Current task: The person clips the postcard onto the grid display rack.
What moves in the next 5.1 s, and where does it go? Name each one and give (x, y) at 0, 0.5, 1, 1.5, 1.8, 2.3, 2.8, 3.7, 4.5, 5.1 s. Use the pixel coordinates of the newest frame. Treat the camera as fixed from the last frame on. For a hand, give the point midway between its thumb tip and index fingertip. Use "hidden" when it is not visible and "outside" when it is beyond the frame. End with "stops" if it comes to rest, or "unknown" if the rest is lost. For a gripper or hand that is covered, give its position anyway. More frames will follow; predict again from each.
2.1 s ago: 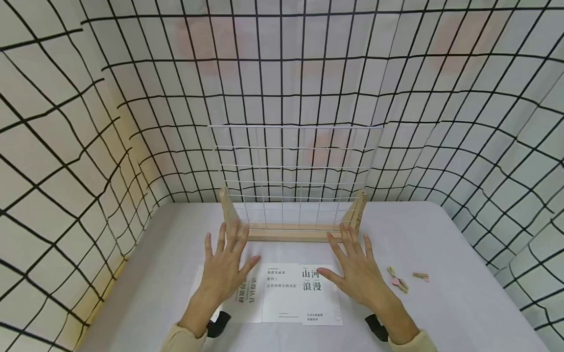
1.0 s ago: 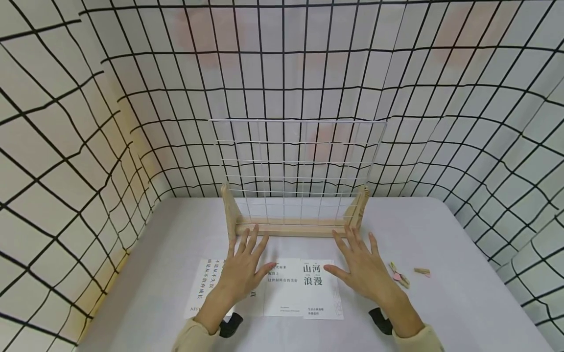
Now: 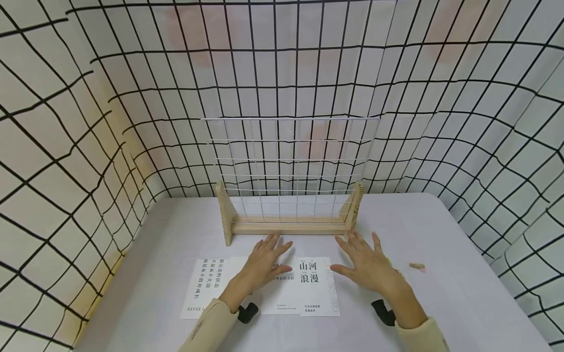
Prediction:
white postcard with large characters 山河浪漫: (318, 286) (318, 286) (318, 286) (318, 286) (320, 284) (319, 282) (320, 279) (317, 272) (316, 271) (307, 261)
small wooden clip with pink decoration: hidden hidden hidden hidden hidden hidden hidden hidden (377, 258) (367, 253)
left hand: (296, 255) (304, 263) (306, 265) (306, 265) (306, 265) (306, 262) (306, 257) (303, 250) (303, 248) (293, 238)
right hand: (338, 252) (351, 255) (354, 259) (368, 265) (374, 267) (385, 265) (391, 268) (395, 266) (377, 253) (371, 250)

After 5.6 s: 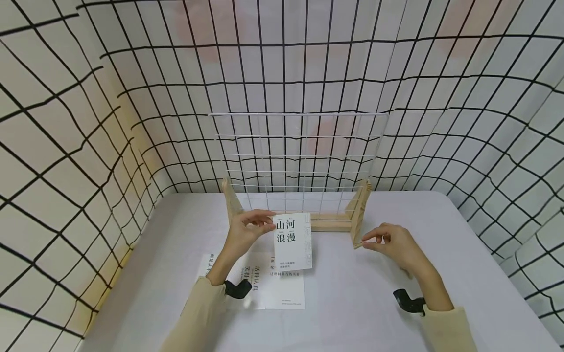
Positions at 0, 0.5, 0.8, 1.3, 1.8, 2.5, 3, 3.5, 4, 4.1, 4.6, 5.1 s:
white postcard with large characters 山河浪漫: (293, 242) (272, 218) (265, 204) (255, 178) (252, 165) (252, 163) (254, 161) stops
small wooden clip with pink decoration: (360, 244) (351, 246) (349, 247) (348, 248) (343, 249) (328, 241) (320, 210) (286, 151) (270, 134) stops
left hand: (279, 219) (257, 199) (250, 186) (238, 160) (234, 147) (234, 142) (235, 139) stops
right hand: (366, 242) (358, 243) (355, 244) (353, 246) (348, 247) (334, 239) (325, 207) (293, 150) (277, 132) stops

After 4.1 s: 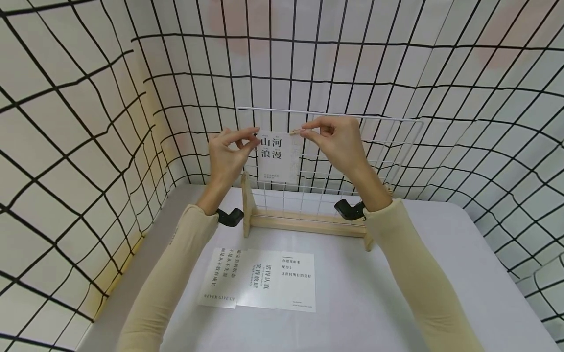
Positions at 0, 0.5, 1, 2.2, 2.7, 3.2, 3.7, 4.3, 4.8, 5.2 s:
left hand: (263, 135) (264, 135) (264, 134) (264, 135) (264, 135) (260, 135) (260, 144) (273, 185) (288, 224) (290, 243)
right hand: (306, 131) (303, 131) (303, 130) (298, 129) (297, 129) (297, 125) (316, 141) (358, 187) (379, 228) (398, 247)

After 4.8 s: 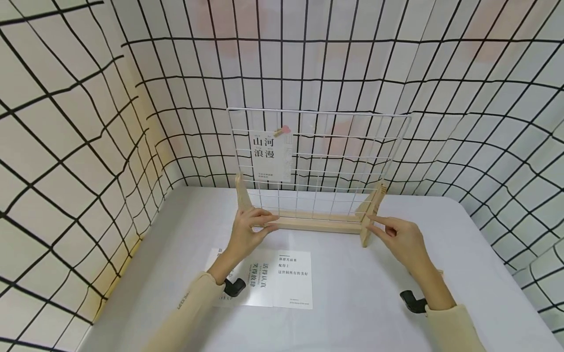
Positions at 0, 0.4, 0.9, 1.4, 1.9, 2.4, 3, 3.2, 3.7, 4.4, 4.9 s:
white postcard with three lines of small text: (293, 280) (293, 280) (293, 280) (293, 280) (294, 278) (295, 276) (296, 276) (295, 277) (295, 275) (296, 271) (296, 264)
small wooden clip with peach decoration: hidden hidden hidden hidden hidden (424, 269) (415, 265) (412, 264) (406, 266) (387, 262) (378, 258)
left hand: (282, 223) (285, 241) (287, 252) (288, 255) (284, 256) (284, 255) (286, 250) (286, 249) (286, 248) (286, 242) (287, 236)
right hand: (372, 223) (392, 243) (417, 256) (419, 262) (413, 266) (416, 270) (416, 263) (414, 261) (405, 263) (391, 257) (383, 254)

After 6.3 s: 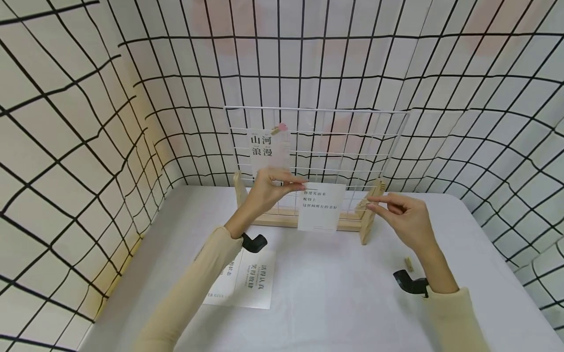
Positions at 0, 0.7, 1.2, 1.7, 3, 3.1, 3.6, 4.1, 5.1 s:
white postcard with three lines of small text: (321, 207) (331, 179) (337, 168) (340, 162) stops
small wooden clip with peach decoration: (363, 203) (367, 181) (366, 182) (364, 180) (354, 132) stops
left hand: (308, 186) (318, 159) (325, 145) (327, 138) (330, 133) stops
right hand: (374, 204) (378, 184) (378, 183) (376, 180) (366, 130) stops

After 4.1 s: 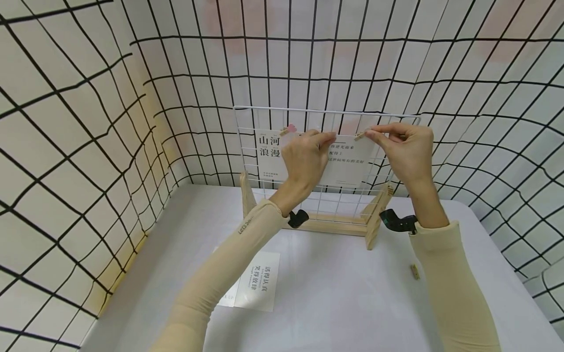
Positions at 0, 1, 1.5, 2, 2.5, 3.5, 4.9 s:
left hand: (338, 135) (338, 136) (311, 157) (276, 192) (255, 230) (255, 252) (253, 252)
right hand: (371, 132) (373, 132) (381, 151) (378, 196) (397, 232) (416, 262) (418, 264)

